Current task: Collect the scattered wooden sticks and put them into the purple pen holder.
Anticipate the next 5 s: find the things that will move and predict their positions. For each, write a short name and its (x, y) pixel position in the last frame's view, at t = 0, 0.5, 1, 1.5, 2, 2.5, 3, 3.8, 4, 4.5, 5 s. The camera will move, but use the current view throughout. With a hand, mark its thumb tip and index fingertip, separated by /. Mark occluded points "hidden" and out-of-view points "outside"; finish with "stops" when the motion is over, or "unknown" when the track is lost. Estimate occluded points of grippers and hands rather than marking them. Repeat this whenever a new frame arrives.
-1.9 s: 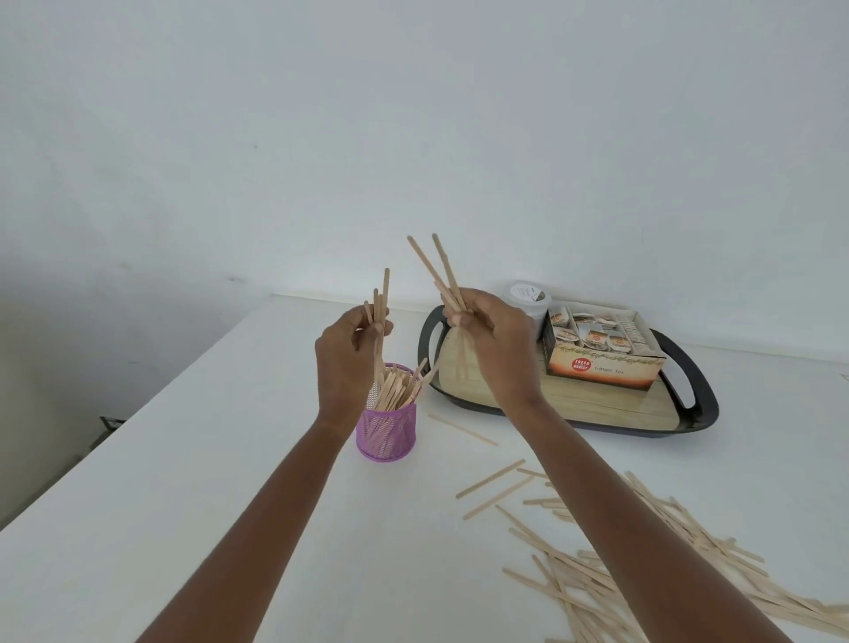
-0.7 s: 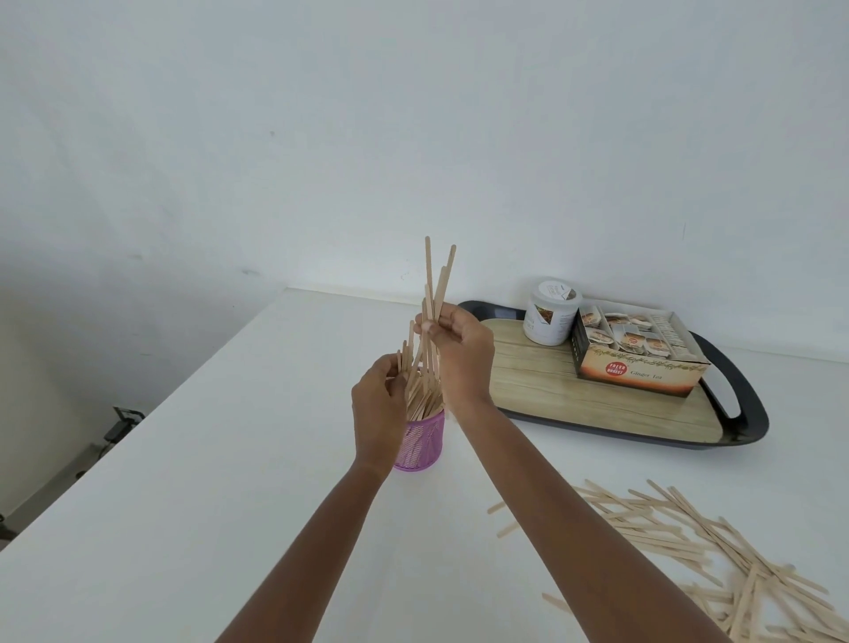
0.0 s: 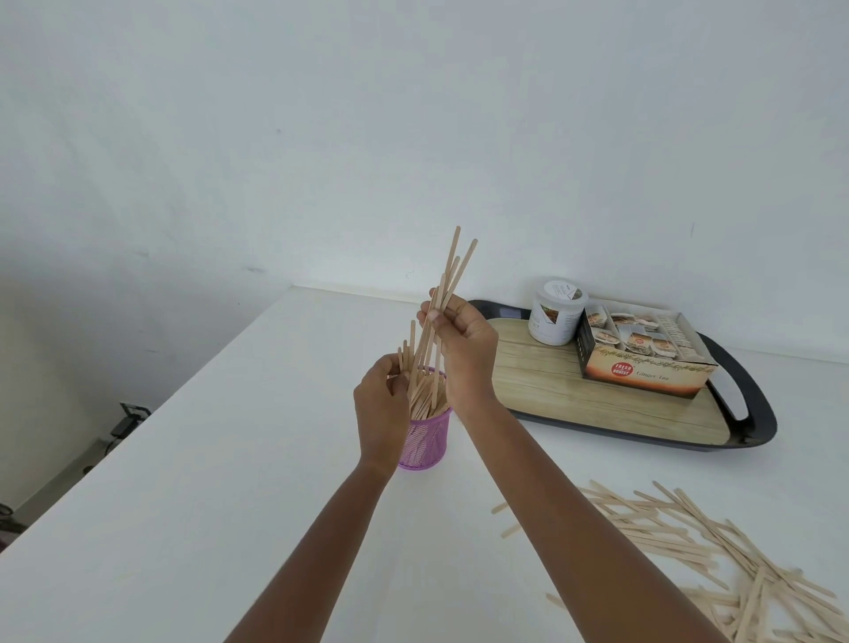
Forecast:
bunch of wooden sticks: (409, 361) (415, 389) hidden hidden hidden hidden hidden hidden hidden hidden hidden
bunch of wooden sticks: (440, 302) (437, 366) hidden hidden hidden hidden hidden hidden hidden hidden hidden
bunch of wooden sticks: hidden hidden hidden (532, 499) (545, 492) (536, 501) (519, 511) (507, 414) (450, 343) (401, 358) (412, 390)
bunch of wooden sticks: hidden hidden hidden (598, 501) (624, 514) (601, 524) (607, 526) (598, 417) (576, 378) (465, 322) (441, 353)
left hand: (393, 375)/(409, 365) (396, 365)/(405, 349) (435, 386)/(446, 357) (521, 482)/(510, 436) (561, 503)/(532, 460) (518, 492)/(526, 487) (516, 498)/(530, 488) (500, 396)/(511, 389) (447, 338)/(460, 327) (394, 353)/(408, 341) (399, 367)/(406, 347)
right hand: (432, 316)/(429, 296) (425, 359)/(424, 333) (512, 362)/(499, 350) (626, 467)/(625, 455) (617, 514)/(635, 489) (617, 527)/(596, 503) (629, 529)/(589, 502) (602, 401)/(591, 388) (580, 364)/(582, 349) (472, 310)/(470, 294) (439, 352)/(437, 341)

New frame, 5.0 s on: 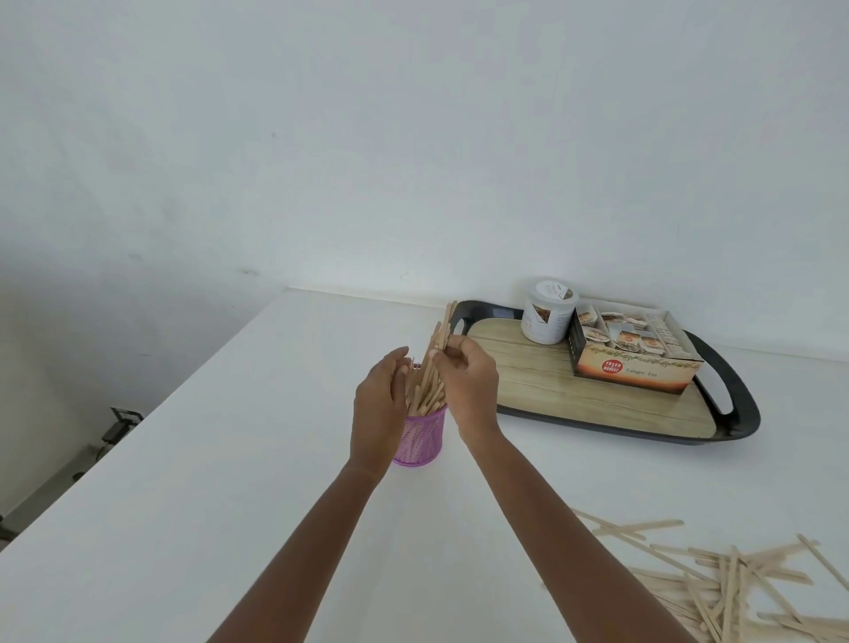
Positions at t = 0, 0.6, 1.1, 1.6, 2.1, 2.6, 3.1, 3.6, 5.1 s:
bunch of wooden sticks: hidden hidden hidden hidden (651, 567) (620, 541) (594, 521) (603, 513) (467, 344)
bunch of wooden sticks: hidden hidden hidden hidden (805, 593) (739, 587) (711, 554) (704, 543) (500, 356)
left hand: (395, 365)/(402, 346) (459, 423)/(478, 385) (556, 520)/(546, 471) (650, 550)/(613, 508) (749, 626)/(669, 525) (655, 536)/(656, 523) (600, 544)/(625, 538) (609, 507)/(635, 496) (460, 347)/(492, 345)
right hand: (434, 350)/(433, 339) (502, 373)/(495, 347) (586, 485)/(571, 470) (750, 540)/(731, 521) (763, 565)/(769, 528) (718, 593)/(707, 531) (709, 551)/(689, 520) (713, 532)/(685, 521) (499, 365)/(484, 357)

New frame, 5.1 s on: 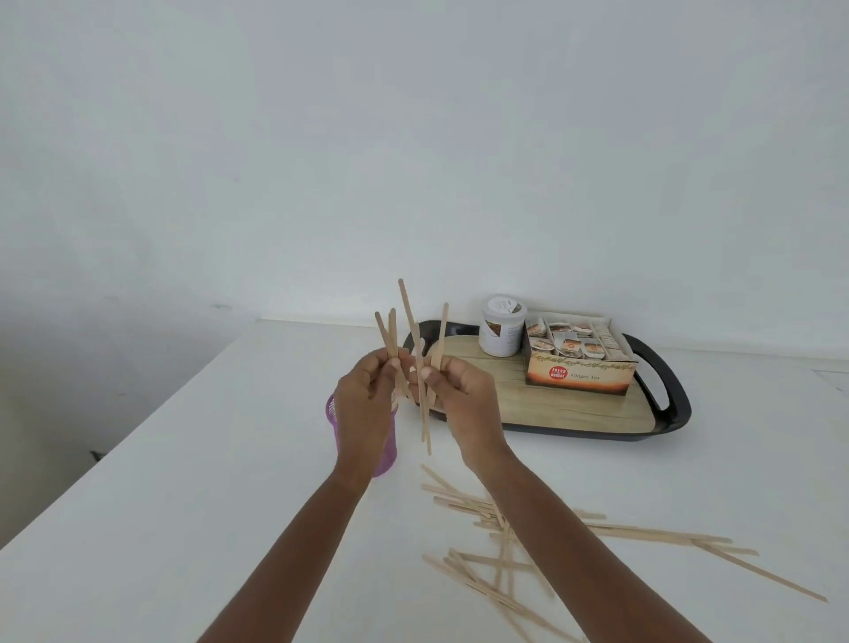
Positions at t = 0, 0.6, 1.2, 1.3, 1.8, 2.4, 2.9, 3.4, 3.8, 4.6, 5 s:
bunch of wooden sticks: (393, 355) (344, 361) (353, 383) hidden hidden hidden hidden hidden hidden hidden hidden
bunch of wooden sticks: (423, 365) (366, 351) (364, 391) hidden hidden hidden hidden hidden hidden hidden hidden
bunch of wooden sticks: hidden hidden hidden hidden hidden (469, 504) (473, 506) (472, 504) (473, 499) (425, 393) (334, 316)
bunch of wooden sticks: hidden hidden hidden hidden hidden (538, 524) (541, 526) (540, 520) (547, 519) (513, 435) (461, 368)
left hand: (389, 359)/(412, 354) (337, 357)/(352, 350) (338, 372)/(353, 351) (335, 371)/(350, 349) (304, 396)/(306, 365) (330, 485)/(301, 445) (475, 504)/(500, 462) (456, 510)/(474, 500) (428, 564)/(446, 531) (415, 390)/(430, 381) (332, 320)/(341, 305)
right hand: (424, 372)/(408, 365) (363, 354)/(354, 348) (358, 368)/(362, 342) (362, 364)/(363, 338) (458, 408)/(441, 398) (536, 508)/(529, 482) (535, 523)/(524, 500) (559, 513)/(531, 509) (570, 515)/(536, 510) (538, 443)/(517, 427) (466, 376)/(454, 378)

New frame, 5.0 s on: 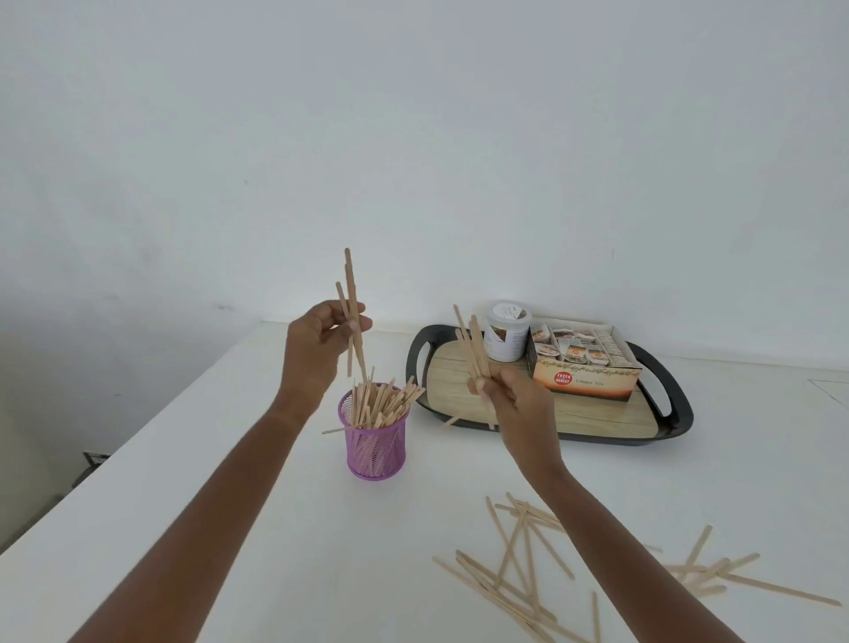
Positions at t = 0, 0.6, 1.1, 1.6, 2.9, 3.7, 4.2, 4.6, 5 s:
bunch of wooden sticks: (353, 318) (358, 365) (359, 371) (363, 395) hidden hidden hidden hidden hidden
bunch of wooden sticks: (478, 371) (394, 312) (385, 280) (386, 354) hidden hidden hidden hidden hidden
bunch of wooden sticks: hidden hidden hidden (562, 526) (562, 526) (562, 526) (562, 526) (583, 542) (586, 555)
bunch of wooden sticks: (707, 573) (707, 573) (707, 573) (707, 573) (707, 573) (707, 573) (707, 573) (707, 588) (706, 611)
left hand: (351, 323)/(360, 308) (348, 369)/(362, 357) (352, 375)/(362, 363) (355, 385)/(368, 371) (344, 384)/(347, 362) (483, 474)/(497, 441) (555, 527)/(562, 488) (579, 537)/(571, 509) (545, 582)/(562, 573)
right hand: (482, 380)/(470, 381) (393, 326)/(381, 316) (383, 298)/(370, 285) (383, 367)/(379, 364) (391, 399)/(392, 359) (527, 491)/(517, 466) (651, 531)/(639, 508) (675, 579)/(676, 541) (678, 622)/(670, 574)

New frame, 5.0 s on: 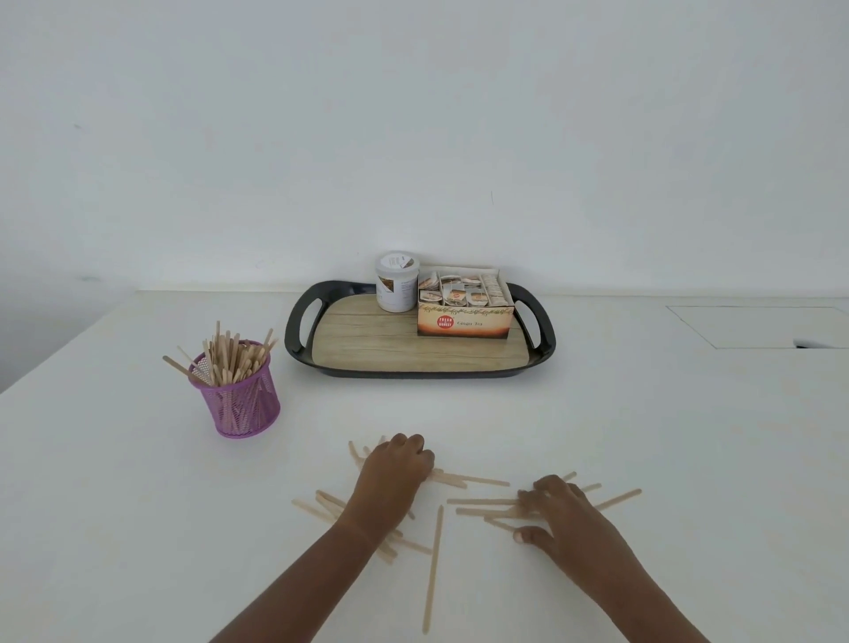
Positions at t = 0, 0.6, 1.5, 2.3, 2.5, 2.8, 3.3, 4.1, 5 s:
bunch of wooden sticks: (435, 476) (435, 468) (432, 455) (358, 379) (313, 354) (197, 283) (195, 304) hidden hidden
bunch of wooden sticks: (533, 506) (517, 501) (508, 478) (428, 382) (364, 358) (263, 294) (223, 293) hidden hidden
left hand: (406, 506)/(418, 495) (383, 519)/(400, 498) (402, 439)/(422, 439) (357, 390)/(366, 379) (319, 367)/(327, 356) (215, 305)/(222, 292) (199, 318)/(216, 310) (179, 324)/(206, 296) (182, 470)/(190, 443)
right hand: (509, 520)/(511, 481) (552, 539)/(522, 513) (532, 545)/(520, 515) (430, 392)/(422, 388) (369, 368)/(355, 364) (271, 313)/(258, 302) (227, 305)/(224, 298) (249, 330)/(231, 325) (233, 505)/(235, 494)

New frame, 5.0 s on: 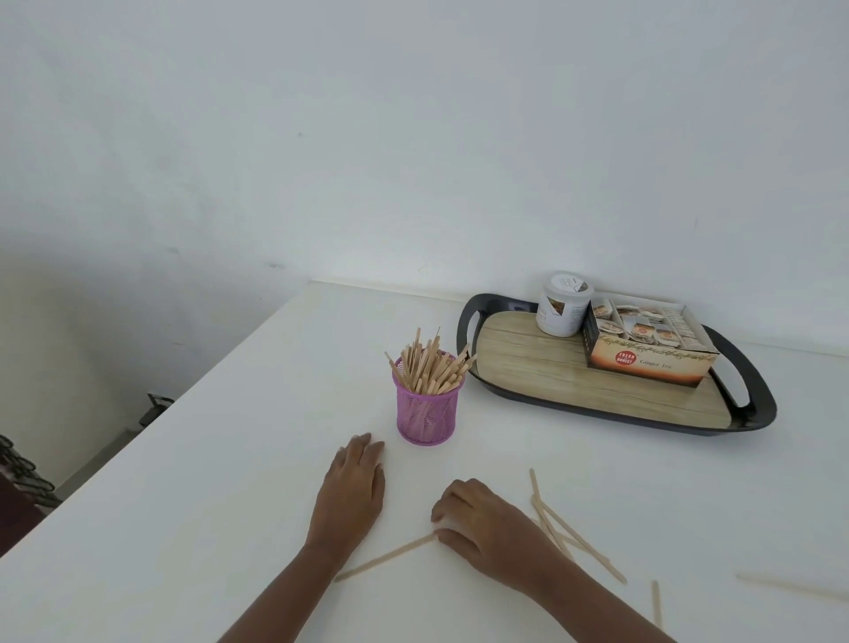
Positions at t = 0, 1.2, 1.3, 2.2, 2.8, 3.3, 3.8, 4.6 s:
single wooden stick: (389, 555) (458, 360) (444, 370) hidden hidden hidden hidden hidden
bunch of wooden sticks: (564, 534) (564, 534) (564, 534) (561, 557) (553, 518) (548, 472) (477, 343) (425, 316)
single wooden stick: (657, 605) (657, 605) (657, 605) (657, 605) (657, 605) outside (537, 495) (449, 335)
left hand: (374, 466)/(378, 441) (382, 461)/(382, 425) (382, 460)/(383, 424) (560, 586)/(570, 516) (515, 557)/(527, 541) (539, 466)/(542, 467) (473, 363)/(485, 354) (415, 335)/(426, 324)
right hand: (434, 520)/(428, 505) (500, 345)/(490, 341) (483, 354)/(467, 344) (717, 545)/(693, 523) (652, 584)/(626, 541) outside (567, 497)/(552, 496) (439, 337)/(443, 328)

